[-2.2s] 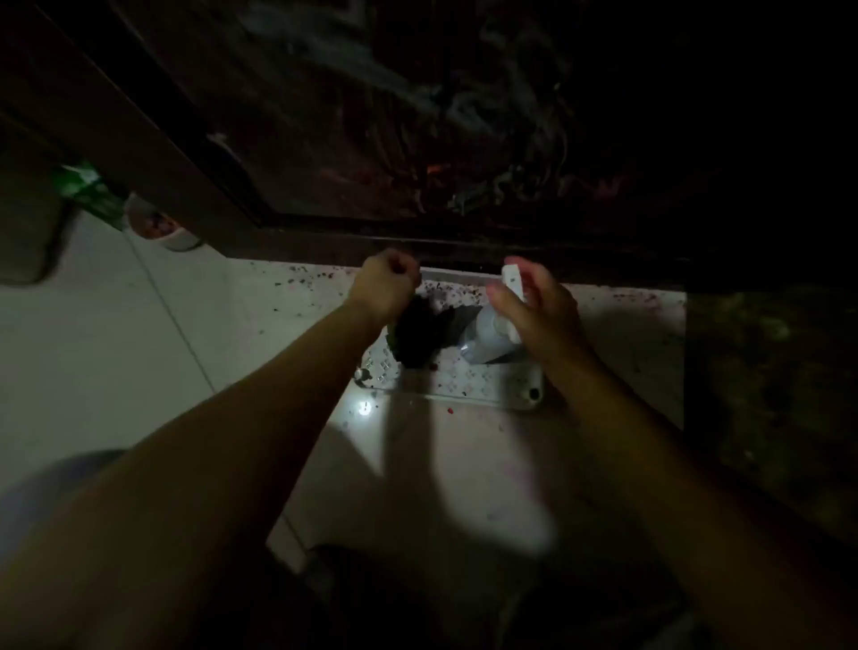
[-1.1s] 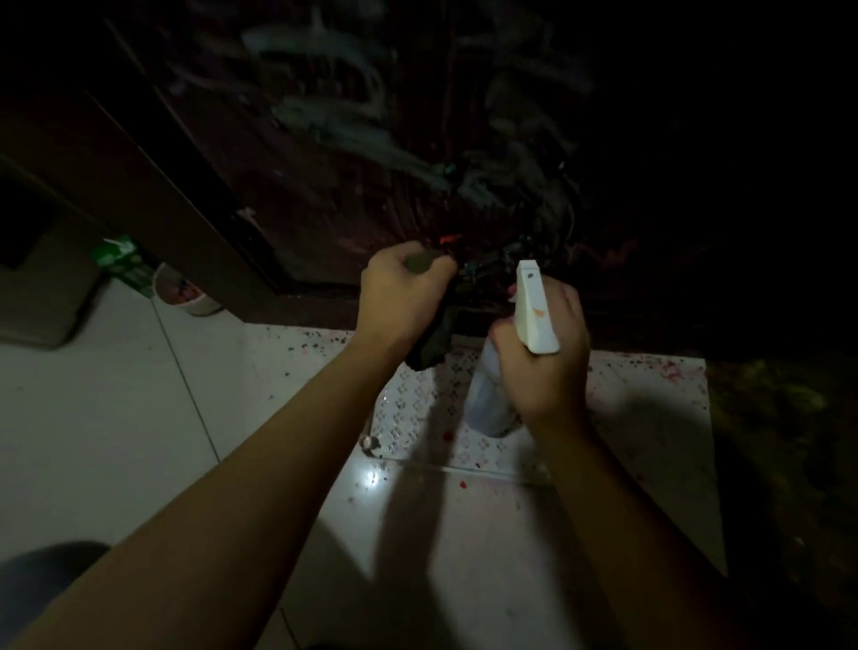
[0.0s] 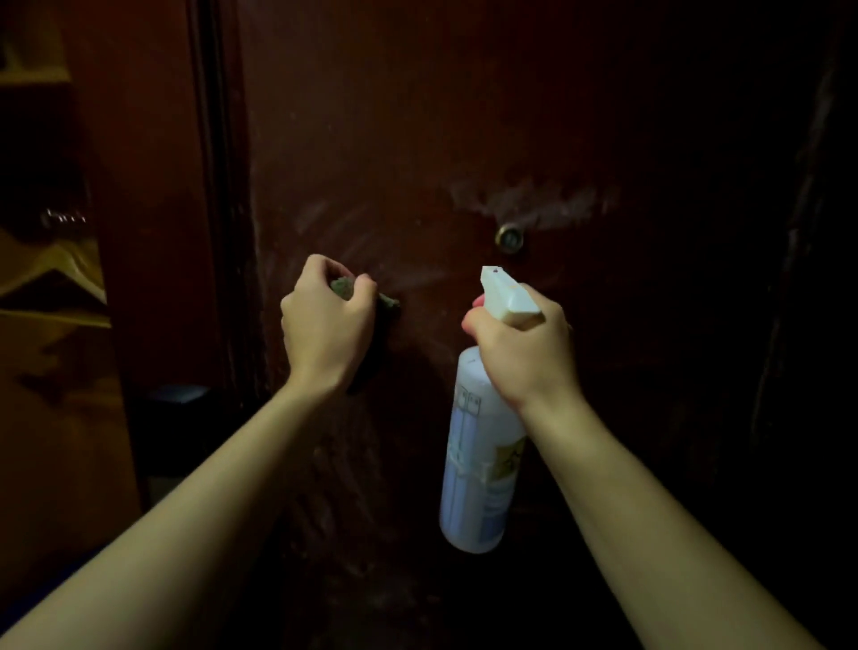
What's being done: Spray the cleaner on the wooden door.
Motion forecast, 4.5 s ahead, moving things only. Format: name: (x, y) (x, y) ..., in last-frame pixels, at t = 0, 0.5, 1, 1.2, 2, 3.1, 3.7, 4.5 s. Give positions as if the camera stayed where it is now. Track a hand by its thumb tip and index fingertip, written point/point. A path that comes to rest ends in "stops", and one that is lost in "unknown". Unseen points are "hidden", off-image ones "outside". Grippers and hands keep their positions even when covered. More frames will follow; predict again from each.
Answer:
white spray bottle: (484, 422) (455, 323) (475, 327) (512, 339) (605, 357) (440, 188) (526, 191) (620, 224)
dark green rag: (367, 319) (371, 255) (372, 254) (381, 258) (402, 266) (353, 212) (362, 204) (401, 192)
left hand: (361, 270)/(349, 281) (369, 214)/(350, 235) (372, 219)/(349, 237) (375, 221)/(349, 235) (397, 225)/(372, 237) (371, 169)/(339, 165) (372, 167)/(334, 160) (406, 158)/(376, 163)
right hand: (471, 313)/(473, 311) (444, 205)/(447, 216) (468, 215)/(468, 226) (503, 220)/(505, 223) (589, 239)/(593, 234) (424, 38)/(435, 48) (526, 33)/(525, 50) (628, 79)/(629, 81)

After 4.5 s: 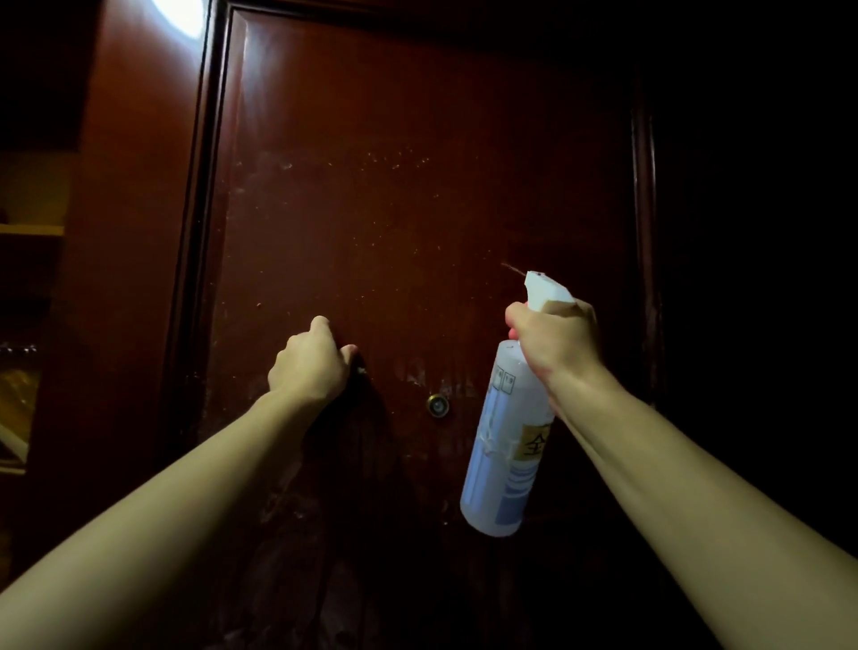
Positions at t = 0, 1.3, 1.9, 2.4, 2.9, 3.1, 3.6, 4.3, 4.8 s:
white spray bottle: (517, 413) (357, 570) (447, 578) (546, 573) (617, 582) (634, 586) (657, 596) outside outside
dark green rag: (346, 378) (303, 437) (347, 455) hidden hidden hidden hidden (314, 512) (288, 539)
left hand: (353, 340)/(327, 343) (307, 396)/(282, 395) (354, 418)/(325, 414) (378, 433)/(343, 424) (392, 440)/(359, 429) (401, 443)/(368, 433) (409, 445)/(377, 435) (334, 489)/(303, 457) (307, 512)/(281, 480)
right hand: (512, 313)/(513, 314) (342, 449)/(347, 448) (435, 465)/(442, 473) (531, 466)/(533, 461) (599, 473)/(605, 477) (620, 475)/(625, 475) (641, 481)/(649, 479) (437, 543)/(438, 538) (338, 583)/(345, 580)

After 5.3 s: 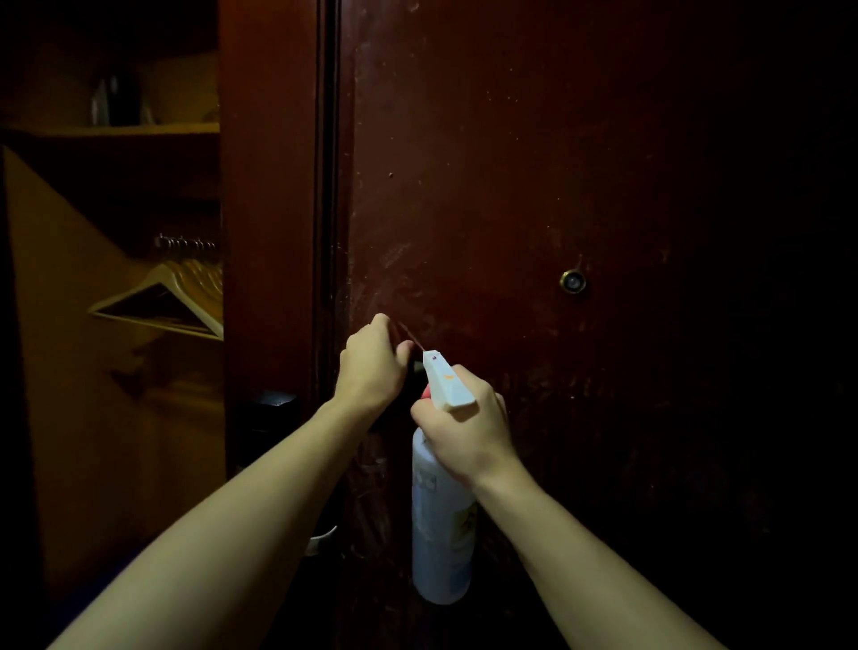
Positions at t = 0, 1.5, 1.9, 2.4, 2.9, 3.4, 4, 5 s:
white spray bottle: (444, 488) (519, 566) (554, 578) (602, 585) (665, 608) (722, 629) outside outside
dark green rag: (410, 367) (451, 417) (458, 427) (474, 437) (497, 447) (497, 446) (471, 456) (411, 478)
left hand: (407, 338)/(391, 341) (459, 391)/(436, 390) (464, 397)/(441, 399) (479, 405)/(457, 410) (503, 415)/(481, 420) (504, 416)/(481, 422) (477, 427)/(455, 419) (418, 452)/(401, 444)
right hand: (421, 402)/(432, 404) (508, 464)/(511, 463) (547, 481)/(551, 477) (601, 490)/(607, 490) (661, 503)/(664, 493) (727, 518)/(738, 512) (601, 544)/(615, 550) (420, 557)/(426, 551)

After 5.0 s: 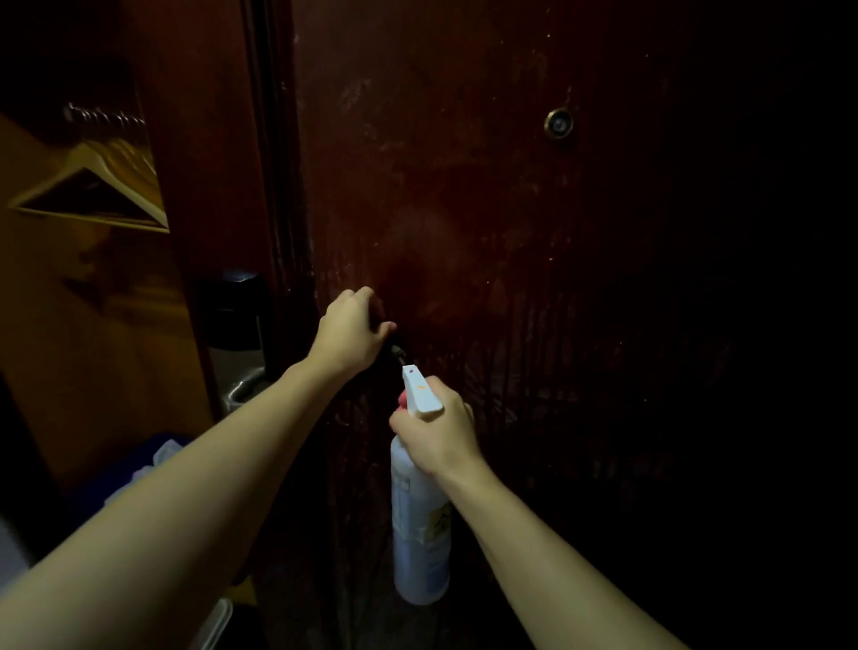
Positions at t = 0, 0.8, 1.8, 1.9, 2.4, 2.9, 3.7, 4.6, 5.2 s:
white spray bottle: (421, 496) (509, 511) (652, 543) (660, 547) (576, 573) (464, 594) (407, 607) (473, 618) (554, 606)
dark green rag: (389, 348) (413, 364) (444, 379) (444, 379) (424, 381) (389, 424) (385, 461) (405, 498) (424, 499)
left hand: (395, 323)/(376, 317) (421, 340)/(395, 321) (449, 354)/(420, 335) (449, 355)/(421, 337) (439, 371)/(416, 346) (398, 408)/(378, 381) (392, 440)/(374, 418) (411, 473)/(393, 448) (425, 477)/(402, 454)
right hand: (400, 412)/(406, 407) (500, 427)/(505, 421) (664, 457)/(674, 457) (664, 463)/(676, 457) (565, 489)/(569, 482) (442, 509)/(447, 506) (396, 534)/(396, 523) (471, 539)/(475, 534) (557, 536)/(563, 527)

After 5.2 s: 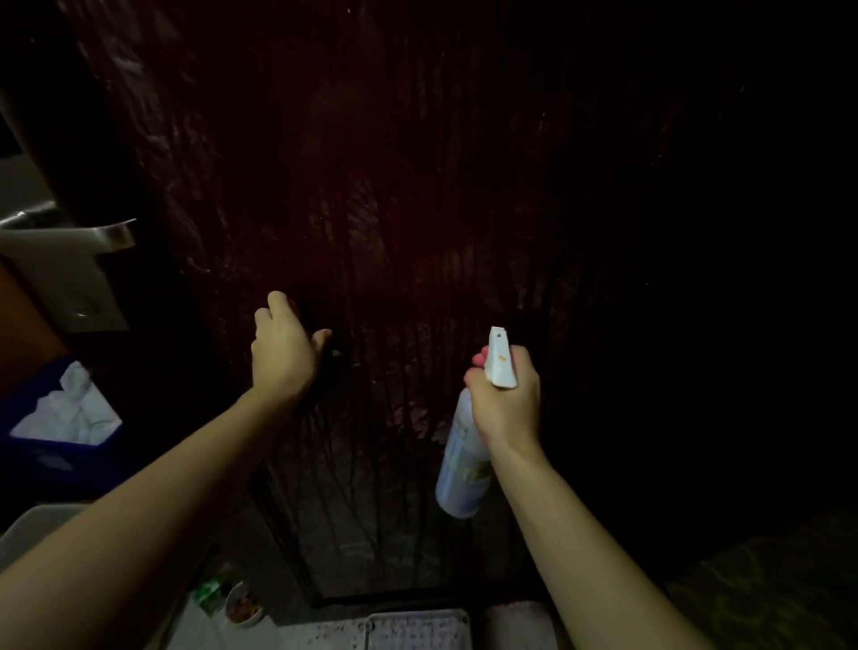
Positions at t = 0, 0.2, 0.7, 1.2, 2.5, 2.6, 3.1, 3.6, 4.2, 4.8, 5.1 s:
white spray bottle: (472, 437) (511, 437) (525, 459) (400, 510) (417, 547) (421, 549) (449, 554) (393, 590) (350, 610) (385, 617) (416, 625)
left hand: (324, 329)/(292, 306) (325, 326)/(293, 305) (325, 327)/(299, 307) (326, 350)/(304, 323) (343, 436)/(324, 419) (343, 435)/(324, 418) (343, 446)/(325, 418) (329, 460)/(311, 431) (316, 472)/(307, 448) (329, 483)/(315, 460) (345, 483)/(330, 464)
right hand: (475, 369)/(481, 357) (526, 362)/(533, 356) (541, 388)/(549, 384) (393, 447)/(395, 444) (406, 487)/(410, 488) (417, 488)/(420, 489) (454, 496)/(460, 495) (384, 532)/(387, 543) (332, 551)/(335, 554) (382, 554)/(383, 566) (407, 562)/(409, 567)

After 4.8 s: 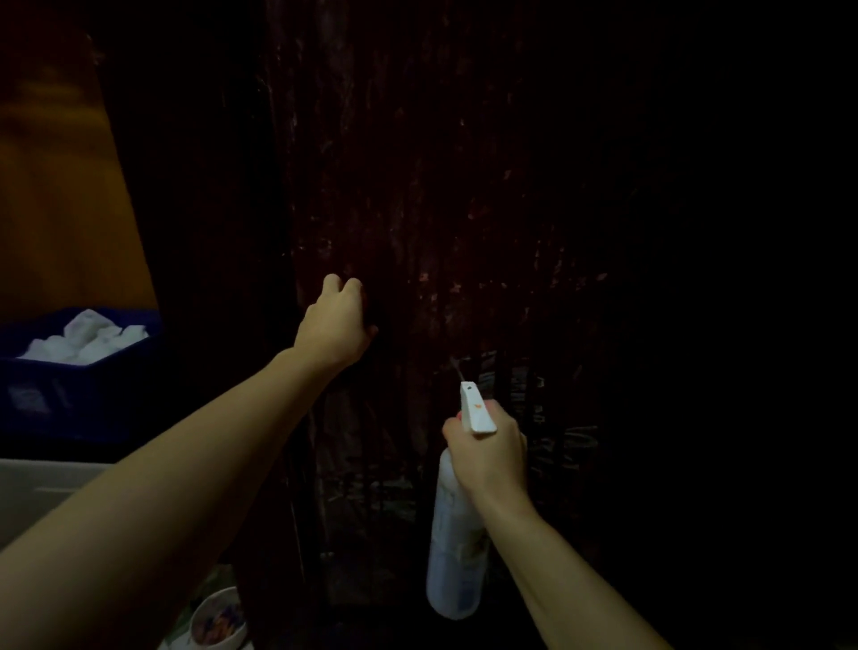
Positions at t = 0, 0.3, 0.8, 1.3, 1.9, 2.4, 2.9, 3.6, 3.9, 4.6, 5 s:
white spray bottle: (459, 515) (508, 542) (539, 556) (576, 574) (519, 609) (438, 638) outside outside outside outside outside
left hand: (375, 326)/(360, 294) (397, 334)/(379, 303) (415, 339)/(390, 312) (436, 353)/(413, 328) (424, 380)/(412, 347) (369, 406)/(358, 370) (348, 413)/(345, 377) (399, 434)/(396, 404) (413, 438)/(413, 406) (468, 441)/(467, 413) (435, 466)/(432, 441)
right hand: (452, 417)/(456, 427) (489, 444)/(493, 446) (538, 460)/(544, 464) (573, 475)/(583, 478) (499, 515)/(509, 516) (410, 533)/(420, 541) (395, 562)/(402, 571) (471, 572)/(480, 577) (514, 568)/(527, 571) (560, 564)/(572, 571) (503, 583)/(514, 592)

